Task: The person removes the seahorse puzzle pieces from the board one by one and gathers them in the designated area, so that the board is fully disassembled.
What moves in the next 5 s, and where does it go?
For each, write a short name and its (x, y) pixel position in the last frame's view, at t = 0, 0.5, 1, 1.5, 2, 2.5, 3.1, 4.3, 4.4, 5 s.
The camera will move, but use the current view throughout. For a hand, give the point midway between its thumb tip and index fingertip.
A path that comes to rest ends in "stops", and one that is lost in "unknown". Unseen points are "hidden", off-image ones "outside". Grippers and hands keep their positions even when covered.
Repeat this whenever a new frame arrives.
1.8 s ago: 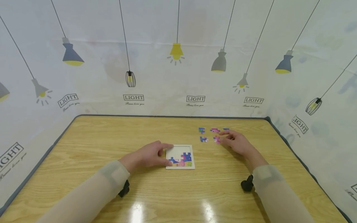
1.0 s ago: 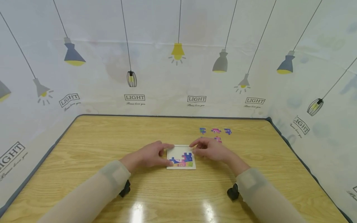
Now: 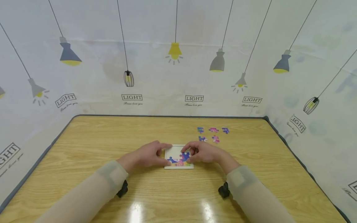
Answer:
dark blue and purple puzzle piece: (185, 157) (185, 157) (186, 156) (186, 156) (186, 155) (186, 155) (186, 154) (217, 139) (218, 139) (230, 141)
right hand: (185, 154) (185, 154) (186, 154) (186, 153) (186, 153) (186, 152) (187, 149) (215, 139) (217, 139) (229, 140)

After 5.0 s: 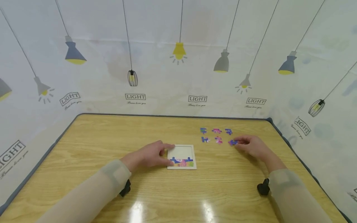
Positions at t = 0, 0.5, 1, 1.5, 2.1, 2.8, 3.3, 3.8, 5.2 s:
right hand: (232, 141) (231, 140) (232, 139) (232, 139) (232, 140) (232, 139) (220, 135) (190, 146) (176, 159)

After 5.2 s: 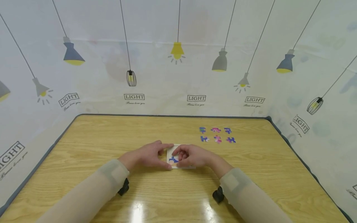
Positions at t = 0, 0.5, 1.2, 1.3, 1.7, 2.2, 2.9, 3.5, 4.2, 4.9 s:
blue and peach corner puzzle piece: (173, 162) (174, 162) (174, 161) (174, 161) (175, 160) (175, 160) (176, 160) (175, 159) (174, 157) (197, 146)
right hand: (176, 158) (176, 159) (176, 158) (176, 158) (177, 157) (176, 158) (176, 156) (177, 154) (176, 153) (195, 142)

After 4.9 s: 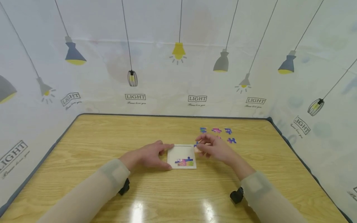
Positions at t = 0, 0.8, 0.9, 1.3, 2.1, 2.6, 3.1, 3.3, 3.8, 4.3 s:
blue and peach corner puzzle piece: (197, 146) (209, 149) (209, 150) (208, 150) stops
right hand: (196, 143) (207, 148) stops

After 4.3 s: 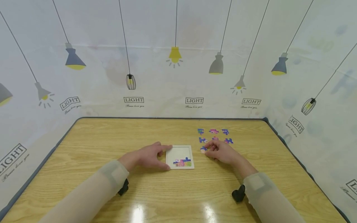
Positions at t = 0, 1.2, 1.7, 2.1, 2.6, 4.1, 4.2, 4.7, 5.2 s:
pink, white and blue puzzle piece: (180, 163) (180, 163) (180, 162) (180, 162) (180, 162) (180, 160) (180, 160) (180, 161) (191, 154)
right hand: (204, 148) (183, 158) (182, 159) (182, 159) (183, 159) (182, 159) (182, 159) (182, 159) (192, 152)

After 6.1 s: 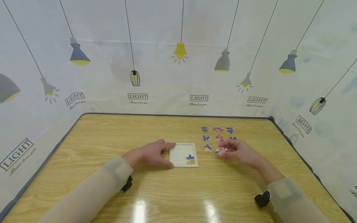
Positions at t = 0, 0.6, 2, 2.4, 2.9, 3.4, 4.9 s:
right hand: (218, 148) (222, 149) (222, 148) (222, 148) (223, 147) (206, 153) (191, 157)

